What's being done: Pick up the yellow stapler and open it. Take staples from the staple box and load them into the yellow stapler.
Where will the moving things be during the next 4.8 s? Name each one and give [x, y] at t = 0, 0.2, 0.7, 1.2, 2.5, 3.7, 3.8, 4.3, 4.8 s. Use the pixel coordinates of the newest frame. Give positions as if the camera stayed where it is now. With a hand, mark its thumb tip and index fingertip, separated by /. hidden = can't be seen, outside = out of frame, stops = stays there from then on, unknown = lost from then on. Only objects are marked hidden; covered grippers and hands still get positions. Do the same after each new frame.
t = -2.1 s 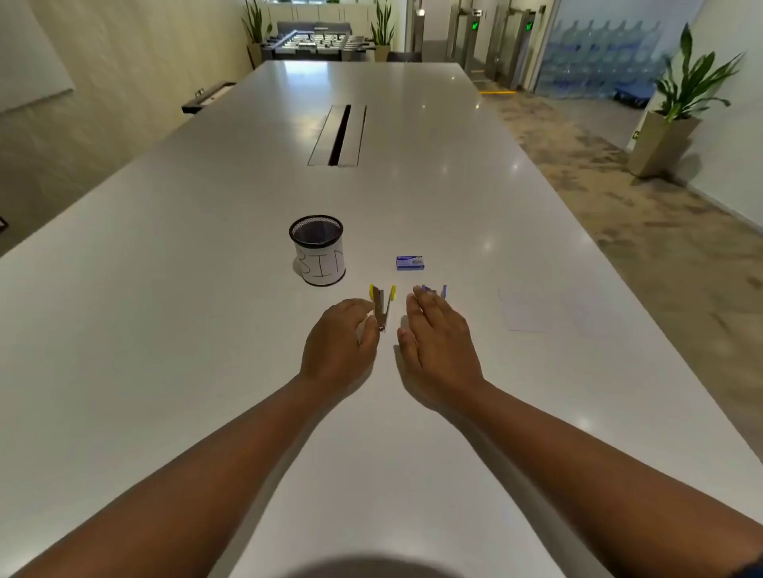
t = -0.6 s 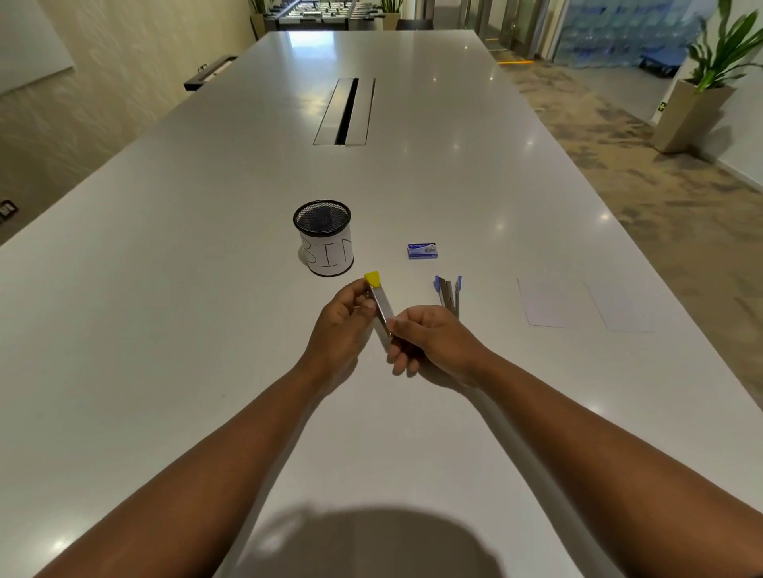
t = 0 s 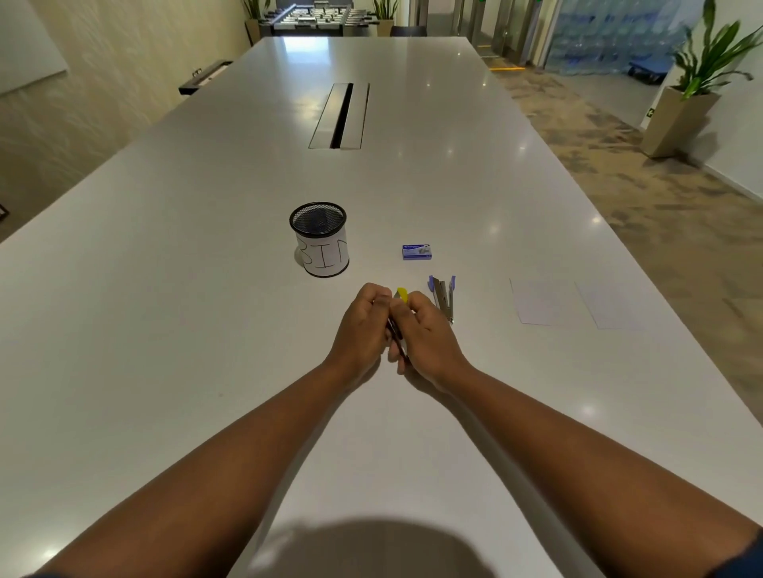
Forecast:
yellow stapler: [398, 324] [399, 323] [397, 323] [398, 323] [397, 326] [403, 339] [401, 339] [402, 344] [403, 347]
left hand: [390, 294]/[395, 308] [385, 293]/[392, 312] [379, 292]/[388, 314] [377, 294]/[387, 315] [366, 307]/[376, 292] [384, 298]/[395, 288] [385, 300]/[394, 283] [385, 301]/[393, 288] [390, 291]/[391, 302]
right hand: [396, 296]/[395, 320] [397, 296]/[396, 319] [398, 300]/[401, 326] [398, 303]/[400, 327] [415, 350]/[418, 358] [386, 340]/[403, 328] [389, 332]/[401, 313] [393, 334]/[388, 293] [404, 328]/[399, 311]

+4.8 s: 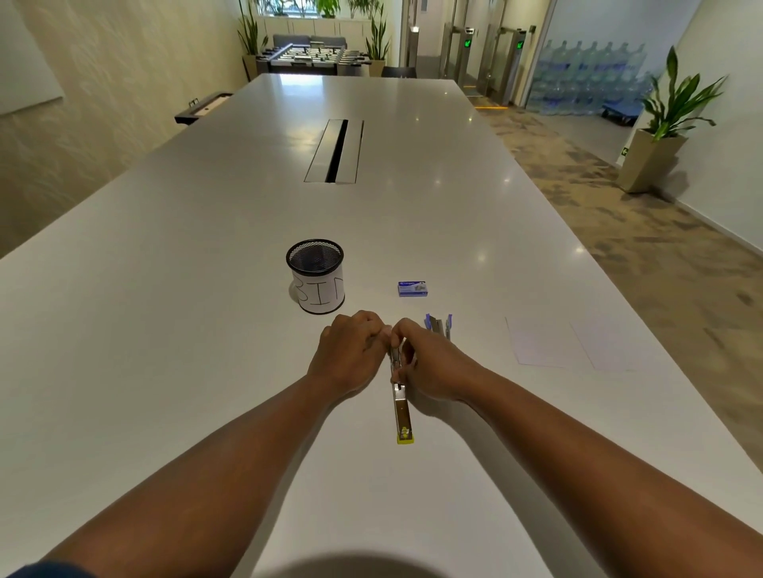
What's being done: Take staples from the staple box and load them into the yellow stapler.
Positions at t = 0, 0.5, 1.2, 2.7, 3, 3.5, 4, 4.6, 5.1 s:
left hand: [387, 330]/[387, 341] [395, 335]/[391, 335] [398, 301]/[394, 285] [404, 298]/[402, 283] stops
right hand: [401, 369]/[396, 352] [404, 370]/[390, 353] [456, 302]/[448, 299] [437, 289]/[429, 288] [435, 286]/[428, 289] [426, 291]/[423, 291] [430, 280]/[426, 289] [411, 301]/[406, 308] [442, 283]/[437, 286]

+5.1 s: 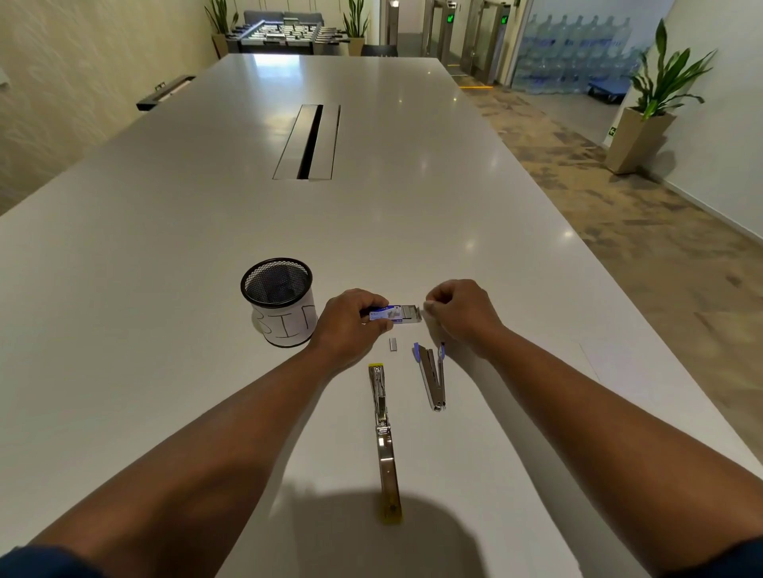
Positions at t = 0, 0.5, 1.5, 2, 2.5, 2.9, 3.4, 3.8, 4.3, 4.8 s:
strip of staples: [392, 344] [392, 344] [392, 344] [392, 344] [385, 344] [378, 343] [378, 365] [378, 382] [378, 387] [378, 389]
left hand: [387, 322]/[384, 301] [387, 322]/[385, 302] [391, 322]/[388, 303] [392, 321]/[389, 304] [377, 324]/[380, 310] [382, 351]/[384, 341] [370, 379]/[371, 372] [373, 388]/[376, 384] stops
right hand: [432, 302]/[427, 305] [420, 311]/[419, 314] [414, 312]/[408, 309] [405, 318]/[398, 323] [392, 349]/[393, 340] [380, 350]/[375, 339] [365, 418]/[381, 416] [370, 420]/[380, 416] stops

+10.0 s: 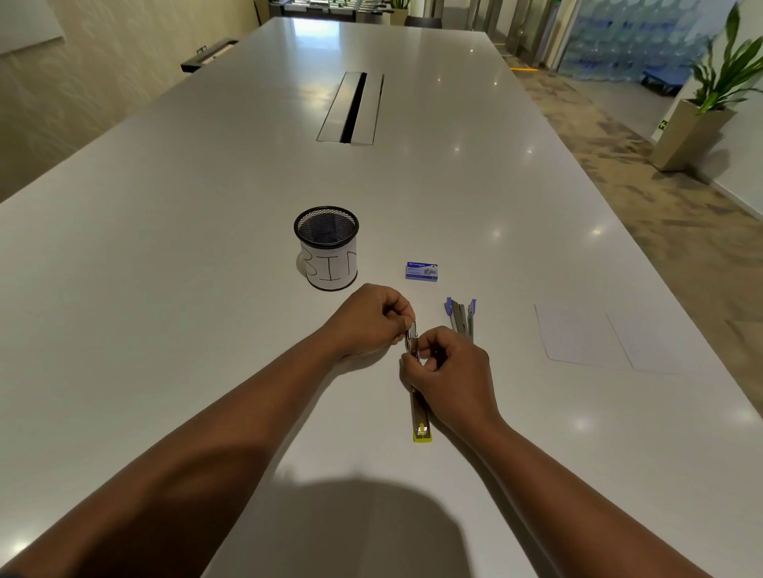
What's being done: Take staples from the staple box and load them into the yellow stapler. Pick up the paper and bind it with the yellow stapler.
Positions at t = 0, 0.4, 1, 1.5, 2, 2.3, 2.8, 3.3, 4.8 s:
yellow stapler: [416, 386] [414, 379] [416, 378] [415, 375] [418, 365] [418, 357] [409, 348] [414, 332] [506, 335]
left hand: [400, 322]/[409, 327] [411, 341]/[409, 309] [407, 320]/[408, 319] [399, 321]/[408, 322] [400, 316]/[404, 313] [416, 327]/[401, 305] [399, 318]/[393, 298] [397, 311]/[405, 312] [454, 310]/[451, 338]
right hand: [409, 358]/[418, 357] [410, 357]/[418, 359] [407, 356]/[418, 346] [410, 351]/[410, 349] [409, 358]/[430, 310] [412, 353]/[430, 323] [450, 348]/[439, 333] [407, 349]/[400, 326] [503, 345]/[505, 351]

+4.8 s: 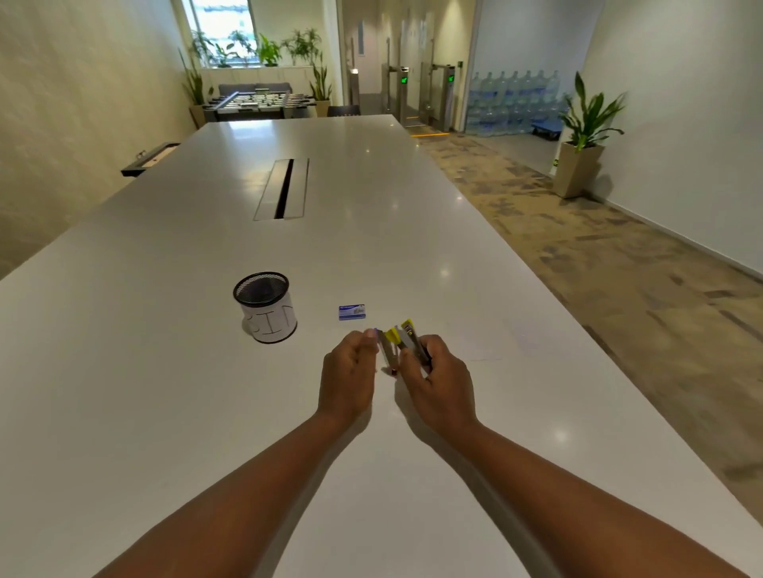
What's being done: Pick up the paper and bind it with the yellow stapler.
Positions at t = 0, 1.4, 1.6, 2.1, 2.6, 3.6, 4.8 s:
yellow stapler: [411, 343] [458, 308] [418, 305] [397, 295] [397, 301] [401, 306] [409, 314]
small white paper: [477, 341] [389, 301] [357, 302] [343, 314] [346, 327] [356, 340] [351, 339]
left hand: [368, 332]/[374, 356] [395, 300]/[391, 294] [363, 301]/[361, 293] [353, 309]/[346, 301] [346, 301]/[347, 291] [343, 316]/[329, 312] [351, 305]/[326, 346]
right hand: [408, 351]/[415, 358] [423, 297]/[420, 312] [379, 300]/[374, 310] [359, 295]/[358, 307] [359, 302]/[360, 317] [370, 316]/[373, 326] [370, 319]/[371, 331]

